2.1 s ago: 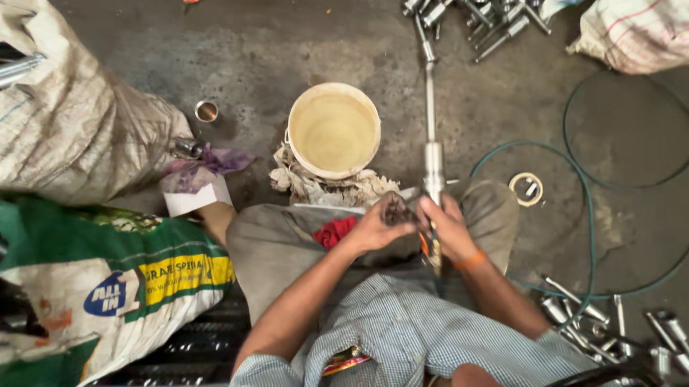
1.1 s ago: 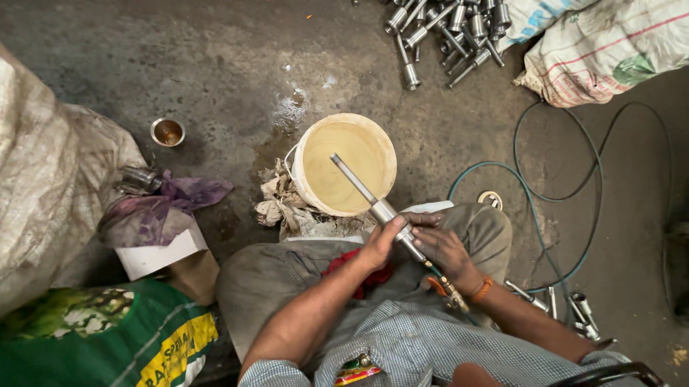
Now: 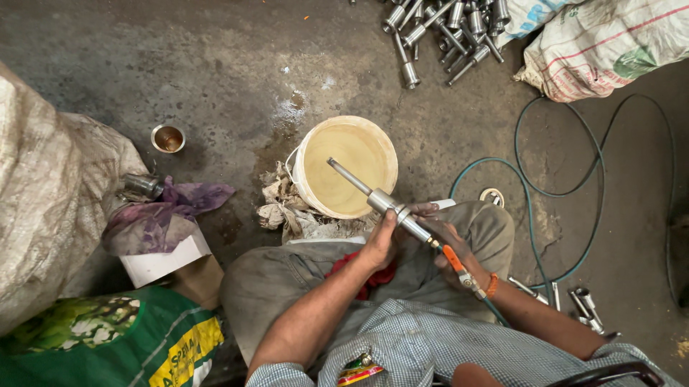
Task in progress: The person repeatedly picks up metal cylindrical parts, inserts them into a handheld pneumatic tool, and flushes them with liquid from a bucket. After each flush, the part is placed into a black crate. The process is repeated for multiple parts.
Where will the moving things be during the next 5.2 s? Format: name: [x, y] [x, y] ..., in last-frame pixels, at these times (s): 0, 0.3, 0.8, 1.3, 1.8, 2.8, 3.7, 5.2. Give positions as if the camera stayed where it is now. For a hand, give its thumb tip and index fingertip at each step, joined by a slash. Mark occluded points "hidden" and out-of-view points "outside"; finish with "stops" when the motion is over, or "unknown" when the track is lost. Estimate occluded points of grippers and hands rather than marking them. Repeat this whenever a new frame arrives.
pneumatic tool with orange valve and hose: [422, 232] [410, 244] [402, 268] [384, 283] [402, 258] [395, 264] [384, 265] [379, 267]
steel cylindrical part with shaft: [368, 191] [360, 196] [360, 219] [338, 227] [353, 213] [349, 215] stops
small white chalk piece: [495, 200] [495, 200] [495, 200] hidden hidden [463, 165] [324, 178] [326, 181]
left hand: [389, 210]/[425, 206] [380, 217]/[412, 211] [392, 246]/[389, 241] [371, 258]/[375, 255] [383, 232]/[390, 236] [377, 238]/[386, 241] [381, 242]/[378, 244] [381, 245]/[377, 242]
right hand: [438, 265]/[423, 222] [419, 283]/[410, 240] [519, 214]/[536, 201] [504, 191]/[510, 183] [488, 185]/[496, 185] [464, 160]/[467, 157] [323, 183]/[322, 176] [337, 195]/[320, 184]

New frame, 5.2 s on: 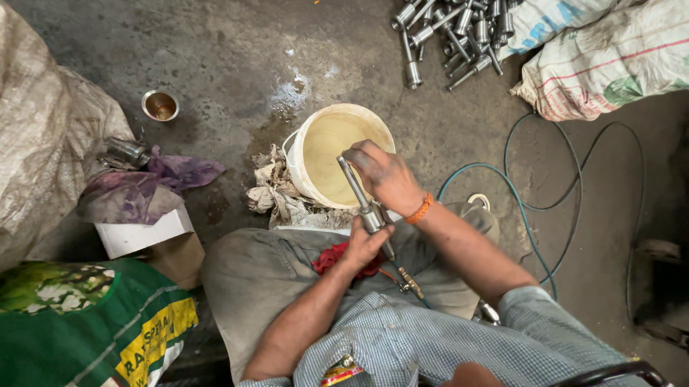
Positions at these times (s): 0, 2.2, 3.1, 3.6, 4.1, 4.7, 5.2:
pneumatic tool with orange valve and hose: [388, 248] [398, 261] [400, 282] [416, 272] [426, 278] [493, 303] [574, 383]
steel cylindrical part with shaft: [362, 199] [366, 205] [369, 215] [400, 221] [423, 213] [551, 258] outside
small white chalk piece: [344, 157] hidden [492, 224] stops
left hand: [392, 227]/[387, 224] [387, 233]/[382, 226] [391, 259]/[404, 244] [435, 247]/[424, 226] [428, 250]/[415, 204] [471, 317]/[502, 265] [410, 227]/[409, 196]
right hand: [359, 171]/[345, 157] [528, 222]/[536, 213] [394, 285]/[378, 257] [391, 278]/[387, 267] [419, 285]/[426, 259] [511, 286]/[492, 279] [606, 382]/[593, 378]

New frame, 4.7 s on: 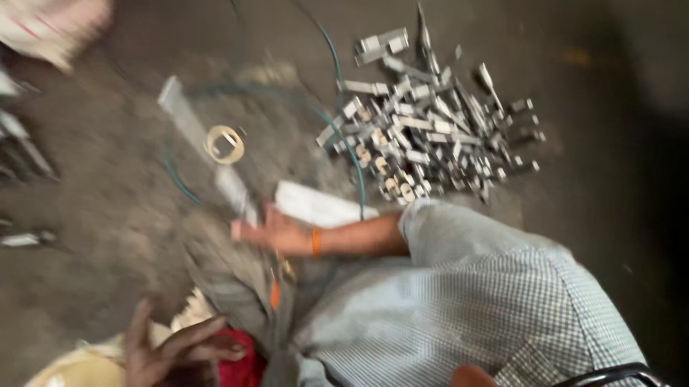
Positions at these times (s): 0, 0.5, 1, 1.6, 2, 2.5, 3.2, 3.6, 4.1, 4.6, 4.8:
pneumatic tool with orange valve and hose: [262, 231] [378, 124] [313, 138] [196, 227] [200, 234] [144, 256] [236, 381] [236, 374] [240, 374] [240, 369] [223, 360]
steel cylindrical part with shaft: [210, 154] [413, 97] hidden hidden hidden hidden hidden hidden hidden hidden hidden
left hand: [213, 349]/[156, 305] [138, 361]/[105, 354] outside outside outside outside outside outside outside outside outside
right hand: [229, 228]/[243, 217] [380, 86]/[376, 99] [301, 111]/[298, 126] [150, 224]/[172, 227] [156, 226]/[178, 229] [130, 259]/[157, 259] outside outside outside outside/[249, 385] [235, 384]/[229, 384]

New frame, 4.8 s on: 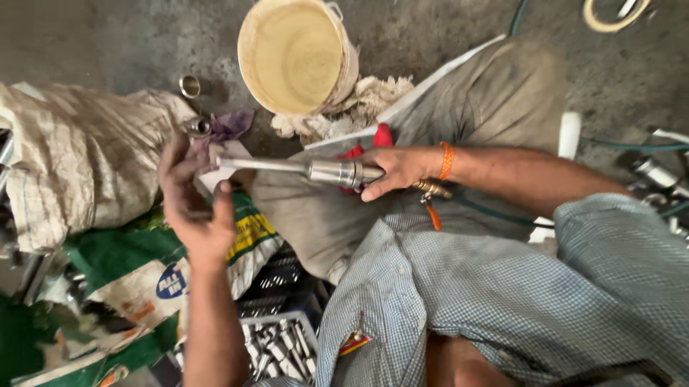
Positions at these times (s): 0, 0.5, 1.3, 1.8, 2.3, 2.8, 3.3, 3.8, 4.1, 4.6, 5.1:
pneumatic tool with orange valve and hose: [377, 175] [400, 100] [397, 149] [365, 132] [358, 126] [350, 117] [344, 98] [356, 77] [355, 66] [331, 57] [331, 57]
steel cylindrical part with shaft: [299, 168] [380, 11] [350, 84] [318, 83] [309, 82] [302, 79] [294, 73] [303, 65] [303, 60] [291, 60] [294, 59]
left hand: [221, 189]/[206, 175] [417, 183]/[410, 170] [363, 124]/[388, 135] [334, 103]/[371, 98] [309, 98]/[364, 90] [296, 99]/[354, 83] [302, 97]/[349, 74] [324, 100]/[353, 65] [322, 102]/[349, 62] [330, 102]/[352, 74] [332, 97]/[354, 76]
right hand: [367, 201]/[358, 188] [378, 104]/[394, 120] [417, 143]/[411, 136] [386, 166]/[366, 128] [385, 165]/[365, 121] [379, 159]/[366, 108] [367, 118]/[366, 82] [386, 72]/[367, 67] [398, 47]/[365, 69] [351, 35]/[345, 55] [349, 43]/[348, 46]

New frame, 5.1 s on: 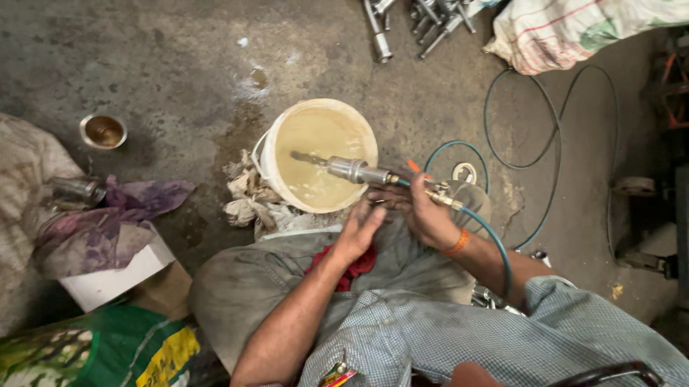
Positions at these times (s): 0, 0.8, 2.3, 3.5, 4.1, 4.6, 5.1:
pneumatic tool with orange valve and hose: [377, 175] [381, 259] [393, 232] [363, 234] [372, 235] [411, 224] [407, 201]
steel cylindrical part with shaft: [328, 163] [333, 221] [370, 181] [457, 66] hidden hidden hidden
left hand: [381, 211]/[387, 195] [330, 226]/[361, 228] [378, 238]/[322, 192] [474, 54]/[465, 52] [427, 201]/[430, 172] outside outside
right hand: [421, 175]/[386, 170] [424, 273]/[447, 261] [386, 247]/[382, 215] [370, 253]/[355, 216] [361, 250]/[355, 217] [388, 209]/[394, 210] [391, 182]/[397, 189]

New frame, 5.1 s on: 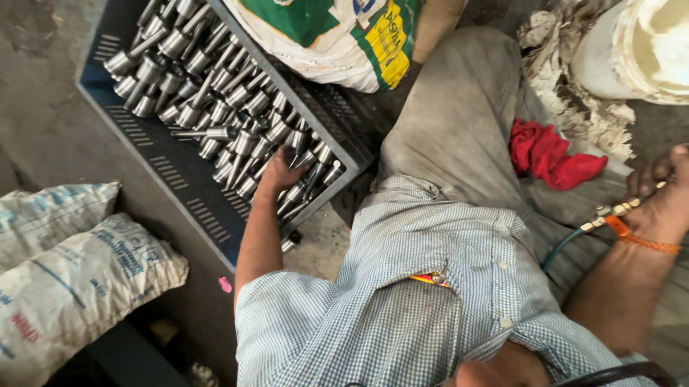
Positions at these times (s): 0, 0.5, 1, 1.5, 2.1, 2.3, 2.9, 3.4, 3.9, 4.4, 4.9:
pneumatic tool with orange valve and hose: [662, 185] [657, 159] [592, 145] [577, 129] [613, 143] [575, 164] [614, 154] outside [635, 227] [610, 179] [637, 148]
steel cylindrical part with shaft: hidden [294, 148] [135, 110] [559, 36] [655, 44] [607, 71] [677, 56] outside outside [666, 96] [667, 61]
left hand: [311, 162]/[292, 143] [314, 161]/[297, 134] [179, 109]/[171, 102] [621, 59]/[622, 77] [633, 30]/outside outside [640, 58]/[668, 1] [596, 215]/[607, 199] [665, 196]/[685, 206] [665, 136]/[655, 172] [681, 87]/outside
right hand: [682, 147]/[675, 160] [640, 139]/[655, 140] [562, 139]/[570, 139] [553, 139]/[626, 93] [588, 134]/[615, 106] [547, 169]/[548, 150] [586, 156]/[592, 138] [672, 136]/[679, 138] [613, 223]/[602, 222] [564, 202]/[613, 186] [596, 189]/[643, 150]

